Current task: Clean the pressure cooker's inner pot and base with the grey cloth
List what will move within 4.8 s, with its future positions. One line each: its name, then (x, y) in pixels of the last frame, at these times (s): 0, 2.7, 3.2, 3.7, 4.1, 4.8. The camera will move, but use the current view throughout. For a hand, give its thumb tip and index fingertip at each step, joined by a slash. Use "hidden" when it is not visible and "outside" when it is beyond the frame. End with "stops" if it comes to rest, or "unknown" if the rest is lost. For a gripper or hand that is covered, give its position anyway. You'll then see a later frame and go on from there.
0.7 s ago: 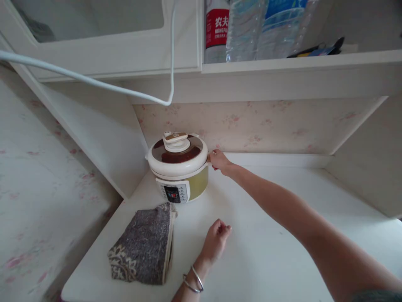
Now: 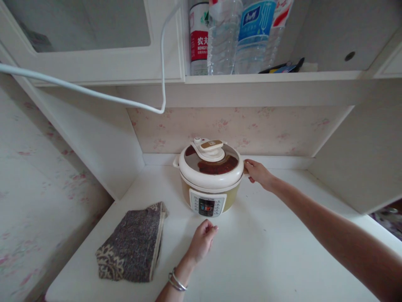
gold and white pressure cooker base: (211, 192) (218, 196) (214, 196) (218, 195) stops
white and brown cooker lid: (211, 162) hidden hidden (220, 164) stops
left hand: (217, 227)/(212, 234) (184, 165)/(187, 164) (183, 164)/(185, 162) stops

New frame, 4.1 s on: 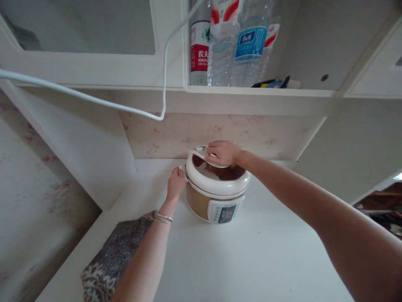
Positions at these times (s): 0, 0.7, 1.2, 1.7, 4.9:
white and brown cooker lid: (217, 170) (217, 170) (232, 157) (263, 168) (218, 168)
black and gold inner pot: hidden hidden (209, 174) (218, 170) (154, 209)
left hand: (180, 170)/(184, 169) (179, 168)/(183, 169) (180, 166)/(183, 168) (191, 160)/(187, 162) (130, 216)/(124, 214)
right hand: (205, 158)/(209, 156) (208, 151)/(210, 153) (227, 138)/(227, 142) (264, 145)/(262, 149) (210, 151)/(211, 152)

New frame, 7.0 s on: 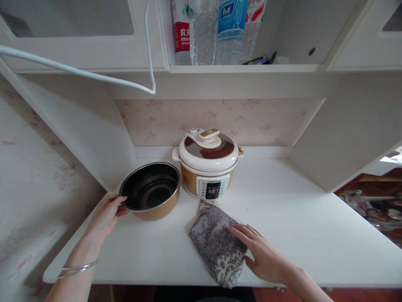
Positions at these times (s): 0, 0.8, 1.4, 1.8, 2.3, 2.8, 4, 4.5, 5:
black and gold inner pot: (151, 190) (154, 195) (155, 198) (155, 199) (152, 189) (151, 199) (159, 194) (159, 200) (167, 197)
grey patterned cloth: (218, 242) (220, 249) (223, 217) (210, 212) (145, 216) (166, 200) (182, 183) (177, 185) (161, 203)
left hand: (130, 197)/(123, 197) (133, 208)/(129, 211) (133, 214)/(130, 215) (133, 210)/(126, 202) (127, 210)/(128, 202) (131, 210)/(132, 197) (140, 202)/(138, 191) (139, 211)/(134, 198) (136, 205)/(136, 195)
right hand: (252, 257)/(227, 229) (238, 267)/(221, 244) (236, 206)/(224, 204) (211, 221)/(211, 213) (122, 243)/(135, 226) (165, 207)/(168, 197) (183, 187)/(186, 182) (178, 186)/(184, 180) (144, 193)/(152, 189)

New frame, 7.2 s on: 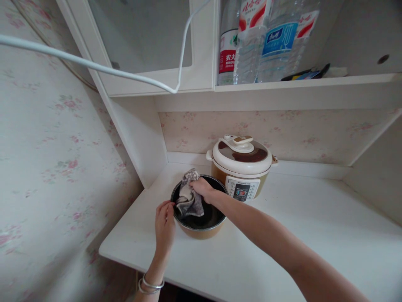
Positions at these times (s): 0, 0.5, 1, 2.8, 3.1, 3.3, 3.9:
grey patterned cloth: (190, 195) (187, 211) (198, 198) (192, 215) (204, 206) (192, 201) (205, 197)
left hand: (171, 206)/(173, 204) (171, 204)/(172, 201) (175, 201)/(176, 197) (172, 198)/(173, 194) stops
right hand: (188, 191)/(186, 187) (190, 215)/(180, 208) (205, 203)/(207, 208) (198, 221)/(188, 219) (210, 209)/(210, 212) (202, 203)/(203, 209) (213, 207)/(210, 206)

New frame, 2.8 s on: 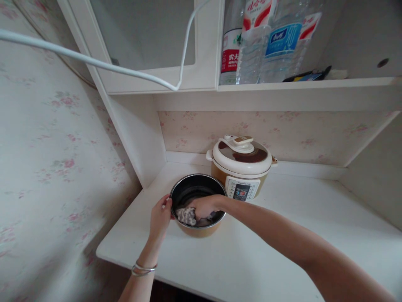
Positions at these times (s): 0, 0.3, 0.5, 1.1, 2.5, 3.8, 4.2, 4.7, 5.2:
black and gold inner pot: (198, 204) (203, 209) (203, 208) (201, 205) (202, 206) (195, 203) (187, 197) (187, 201) (190, 211)
grey patterned cloth: (192, 215) (204, 206) (192, 201) (204, 197) (210, 201) (235, 189) (208, 223) (216, 207) (220, 186)
left hand: (172, 198)/(172, 194) (175, 198)/(176, 194) (175, 198)/(176, 194) (173, 199)/(174, 194) (173, 198)/(176, 194) (185, 221)/(188, 218) (188, 219)/(190, 214) (183, 229)/(188, 226) (180, 242)/(186, 241)
right hand: (199, 221)/(188, 219) (210, 209)/(209, 212) (202, 203)/(203, 209) (213, 207)/(210, 206) (214, 206)/(211, 206) (251, 204)/(247, 192) (212, 246)/(205, 228) (219, 211)/(218, 193) (223, 182)/(217, 185)

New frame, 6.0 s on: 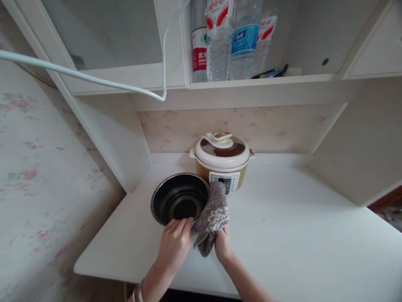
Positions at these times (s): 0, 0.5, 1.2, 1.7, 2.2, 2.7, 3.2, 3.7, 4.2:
black and gold inner pot: (180, 201) (178, 201) (179, 203) (169, 198) (169, 199) (164, 198) (165, 194) (164, 189) (165, 192)
grey patterned cloth: (212, 217) (211, 214) (208, 214) (195, 218) (196, 212) (194, 210) (191, 218) (190, 220) (206, 213)
left hand: (187, 226)/(194, 220) (192, 224)/(197, 217) (163, 225)/(169, 222) (169, 222)/(173, 216) (149, 217)/(153, 212) (163, 219)/(165, 214) (166, 217)/(171, 210) (171, 207)/(176, 201) (145, 210)/(155, 202)
right hand: (213, 223)/(210, 219) (210, 219)/(208, 208) (208, 208)/(208, 201) (193, 224)/(197, 208) (196, 212)/(199, 200) (194, 209)/(195, 198) (190, 218)/(189, 206) (194, 216)/(189, 209) (213, 203)/(206, 207)

